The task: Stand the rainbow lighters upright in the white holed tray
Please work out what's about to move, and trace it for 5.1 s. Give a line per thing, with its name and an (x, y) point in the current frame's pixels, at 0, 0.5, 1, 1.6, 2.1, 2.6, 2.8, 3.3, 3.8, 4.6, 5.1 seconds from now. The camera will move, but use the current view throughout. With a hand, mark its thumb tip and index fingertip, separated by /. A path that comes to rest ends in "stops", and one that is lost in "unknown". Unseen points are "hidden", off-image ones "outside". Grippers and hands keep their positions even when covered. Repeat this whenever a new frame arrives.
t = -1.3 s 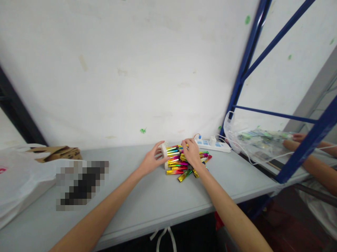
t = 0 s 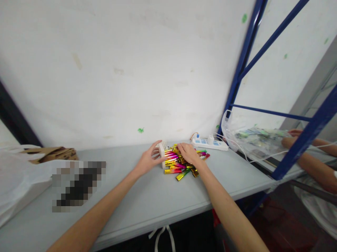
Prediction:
white holed tray: (162, 155) (163, 154) (163, 154) (162, 153) (161, 155) (160, 155) (159, 155) (160, 153) (146, 149) (131, 149) (131, 149)
left hand: (167, 157)/(162, 142) (167, 158)/(162, 142) (167, 158)/(163, 142) (167, 157)/(163, 141) (167, 158)/(162, 142) (167, 157)/(162, 141) (165, 157)/(160, 141) (164, 156)/(159, 141) (149, 149)/(141, 138) (156, 155)/(156, 147) (158, 158)/(157, 153)
right hand: (177, 145)/(176, 150) (169, 151)/(167, 153) (169, 151)/(169, 153) (166, 150)/(166, 152) (173, 149)/(173, 152) (166, 153)/(164, 150) (166, 156)/(166, 157) (162, 159)/(163, 158) (168, 153)/(168, 152) (173, 145)/(174, 142) (181, 143)/(180, 143)

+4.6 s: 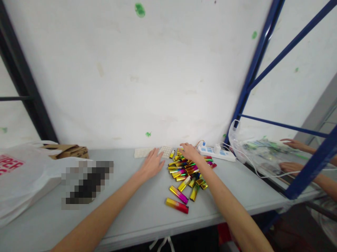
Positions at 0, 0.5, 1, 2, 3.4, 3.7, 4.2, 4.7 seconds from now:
white holed tray: (165, 152) (164, 154) (164, 154) (153, 170) (157, 168) (157, 168) (154, 169) (154, 176)
gold and silver lighter: hidden hidden hidden hidden hidden hidden (183, 148) (180, 141)
left hand: (161, 160)/(161, 152) (163, 163)/(163, 158) (163, 161)/(161, 156) (146, 180)/(148, 167) (199, 195)/(203, 184) (201, 186)/(203, 178) (178, 180)/(177, 163) (150, 185)/(148, 173)
right hand: (179, 151)/(179, 148) (186, 149)/(186, 150) unknown

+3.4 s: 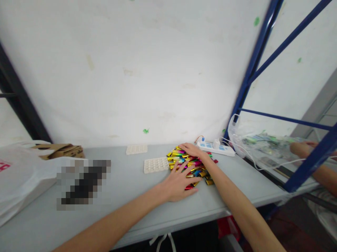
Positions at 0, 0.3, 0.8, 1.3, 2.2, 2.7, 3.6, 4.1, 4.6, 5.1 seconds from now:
white holed tray: (156, 165) (156, 165) (153, 165) (153, 172) (162, 173) stops
gold and silver lighter: hidden hidden (182, 144) (178, 137) (167, 153) (166, 153) (159, 155) (153, 162) stops
left hand: (198, 191)/(203, 180) (200, 182)/(202, 173) (177, 176)/(176, 159) (148, 182)/(147, 170) (154, 188)/(154, 169) (153, 186)/(151, 170) (153, 185)/(151, 169) (152, 184)/(151, 168) (152, 183)/(151, 168) (152, 181)/(151, 168)
right hand: (180, 146)/(178, 149) (180, 147)/(179, 148) (181, 145)/(180, 144) (175, 135)/(177, 137) (168, 147)/(171, 156) (168, 146)/(169, 157) (158, 152)/(156, 155) (152, 162)/(152, 159) (183, 149)/(181, 148) (209, 153)/(203, 152)

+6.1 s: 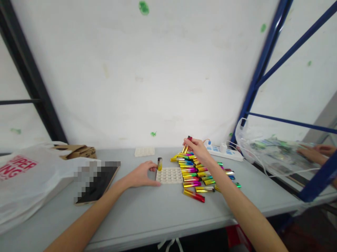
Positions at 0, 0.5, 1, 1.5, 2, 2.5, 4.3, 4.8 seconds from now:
red and gold lighter: (187, 145) (173, 152) (174, 154) (173, 155) (167, 161) (164, 163) stops
right hand: (184, 140)/(184, 145) (166, 147)/(171, 156) (169, 152)/(173, 161) (167, 153)/(171, 161) (165, 159)/(168, 164) (168, 166)/(170, 166) unknown

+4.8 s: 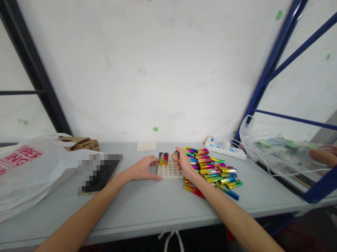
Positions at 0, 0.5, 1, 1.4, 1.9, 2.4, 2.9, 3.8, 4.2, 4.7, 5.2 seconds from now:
gold and silver lighter: hidden (176, 153) (173, 155) (171, 159) stops
gold and silver lighter: hidden hidden hidden hidden (178, 154) (181, 142) (183, 147) (179, 149) (179, 150) (179, 155) (176, 159)

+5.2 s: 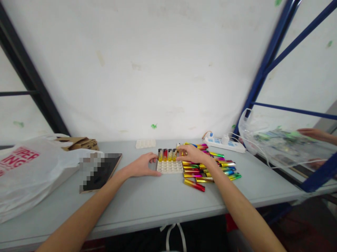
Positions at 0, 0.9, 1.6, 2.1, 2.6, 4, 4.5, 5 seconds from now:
blue and gold lighter: hidden (186, 141) (185, 142) (182, 147) (182, 147) (180, 153) stops
right hand: (175, 161)/(177, 157) (188, 140)/(186, 143) (180, 139)/(181, 147) (180, 142)/(183, 151) (180, 141)/(184, 152) (179, 152)/(179, 149) (184, 157)/(182, 153) (190, 153)/(190, 154)

